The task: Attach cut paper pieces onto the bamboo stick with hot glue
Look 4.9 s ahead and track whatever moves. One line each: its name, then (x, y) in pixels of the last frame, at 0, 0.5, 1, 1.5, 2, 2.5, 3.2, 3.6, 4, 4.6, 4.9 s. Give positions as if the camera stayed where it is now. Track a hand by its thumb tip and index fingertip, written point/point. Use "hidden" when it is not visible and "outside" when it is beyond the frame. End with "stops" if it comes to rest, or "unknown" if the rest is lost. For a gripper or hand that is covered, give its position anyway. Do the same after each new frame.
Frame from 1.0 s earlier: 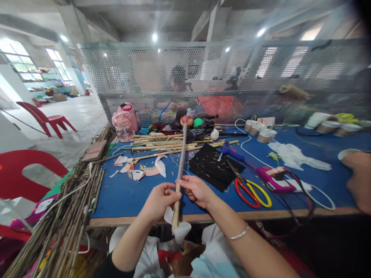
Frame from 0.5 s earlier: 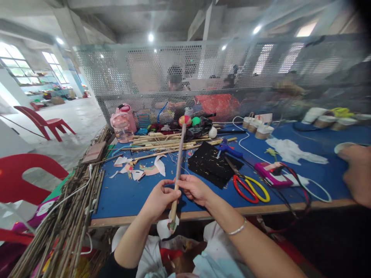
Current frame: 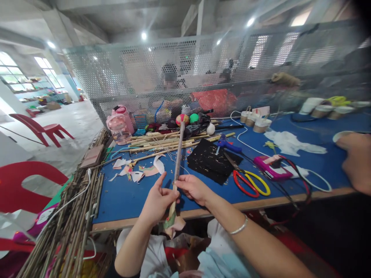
thread-wrapped bamboo stick with ball and paper pieces: (177, 169) (177, 170) (175, 170) (178, 172) (179, 160) (177, 150) stops
thin gray thread: (184, 170) (183, 170) (180, 172) (174, 168) (188, 187) (188, 180) (186, 178) (185, 179) (185, 178) (183, 167) (182, 165)
left hand: (180, 191)/(166, 174) (180, 191)/(167, 174) (178, 192)/(164, 174) (180, 194)/(166, 175) (182, 176)/(171, 165) (181, 168)/(171, 158) (182, 168)/(170, 156) (182, 167)/(174, 157) (182, 168)/(176, 172) (181, 163)/(178, 169) (182, 164)/(178, 171)
right hand: (174, 182)/(178, 186) (175, 181)/(176, 185) (174, 183)/(175, 186) (174, 183)/(179, 187) (173, 168)/(180, 173) (173, 161)/(178, 164) (175, 161)/(179, 165) (176, 163)/(177, 166) (175, 161)/(177, 164) stops

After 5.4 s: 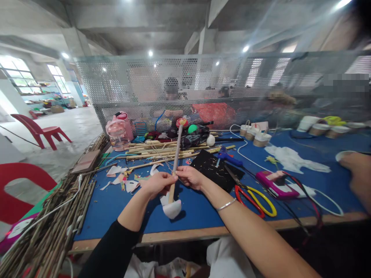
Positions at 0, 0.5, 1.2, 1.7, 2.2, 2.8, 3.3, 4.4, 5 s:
thin gray thread: (179, 176) (180, 175) (179, 172) (195, 202) (194, 203) (193, 204) (202, 202) stops
left hand: (180, 177)/(174, 182) (180, 178)/(176, 183) (179, 176)/(175, 181) (173, 169)/(172, 175) (173, 169)/(173, 175) (175, 170)/(176, 177) (176, 170)/(173, 178) (176, 172)/(177, 174) (180, 172)/(175, 177)
right hand: (175, 172)/(176, 174) (175, 172)/(177, 175) (175, 168)/(179, 174) (214, 254)/(210, 256) unknown

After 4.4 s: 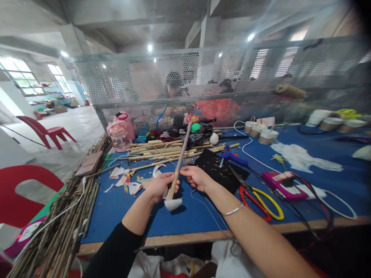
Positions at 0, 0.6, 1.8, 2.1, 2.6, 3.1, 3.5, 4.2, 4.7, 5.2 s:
thin gray thread: (204, 204) (205, 205) (205, 207) (205, 208) (206, 208) (206, 209) (207, 212) (207, 211) (205, 213) (205, 215)
left hand: (178, 175)/(179, 176) (182, 175)/(177, 179) (182, 176)/(180, 181) (182, 180)/(175, 182) (182, 179)/(180, 183) (178, 178)/(178, 180) (180, 179)/(178, 184) (181, 184)/(176, 186) stops
right hand: (179, 171)/(181, 172) (178, 170)/(180, 172) (177, 172)/(179, 174) (175, 173)/(179, 175) (177, 174)/(178, 175) (178, 176)/(177, 175) (176, 176)/(175, 176) stops

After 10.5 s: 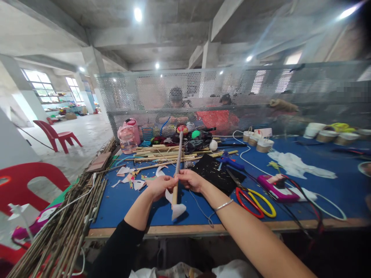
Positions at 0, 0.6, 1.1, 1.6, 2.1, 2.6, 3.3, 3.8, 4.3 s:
blue hot glue gun: (229, 161) (229, 161) (229, 161) (227, 161) (231, 148) (196, 166) (193, 168) (193, 169) (201, 169)
thin gray thread: (199, 207) (197, 211) (200, 209) (198, 196) stops
right hand: (175, 176)/(176, 178) (176, 176)/(181, 175) (178, 174)/(179, 173) (233, 167)/(232, 164) (227, 152)/(229, 150) (199, 171)/(199, 176) (195, 175)/(198, 179) (195, 175)/(200, 180) (201, 176)/(197, 170)

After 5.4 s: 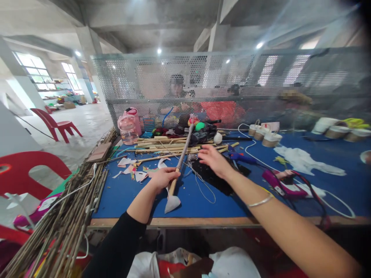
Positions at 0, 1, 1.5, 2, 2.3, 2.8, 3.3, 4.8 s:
thin gray thread: (204, 188) (204, 195) (204, 195) (208, 195) (208, 194) stops
left hand: (182, 175)/(181, 175) (181, 171)/(180, 171) (179, 173)/(180, 172) (182, 174)/(182, 178) (179, 177)/(180, 180) (182, 175)/(181, 183) (174, 178)/(181, 181) (181, 182)/(181, 185)
right hand: (201, 152)/(201, 147) (182, 170)/(186, 171) (182, 169)/(187, 169) (183, 170)/(188, 170) (183, 174)/(187, 175) (184, 172)/(187, 174) (187, 173)/(190, 175) (187, 176)/(190, 178)

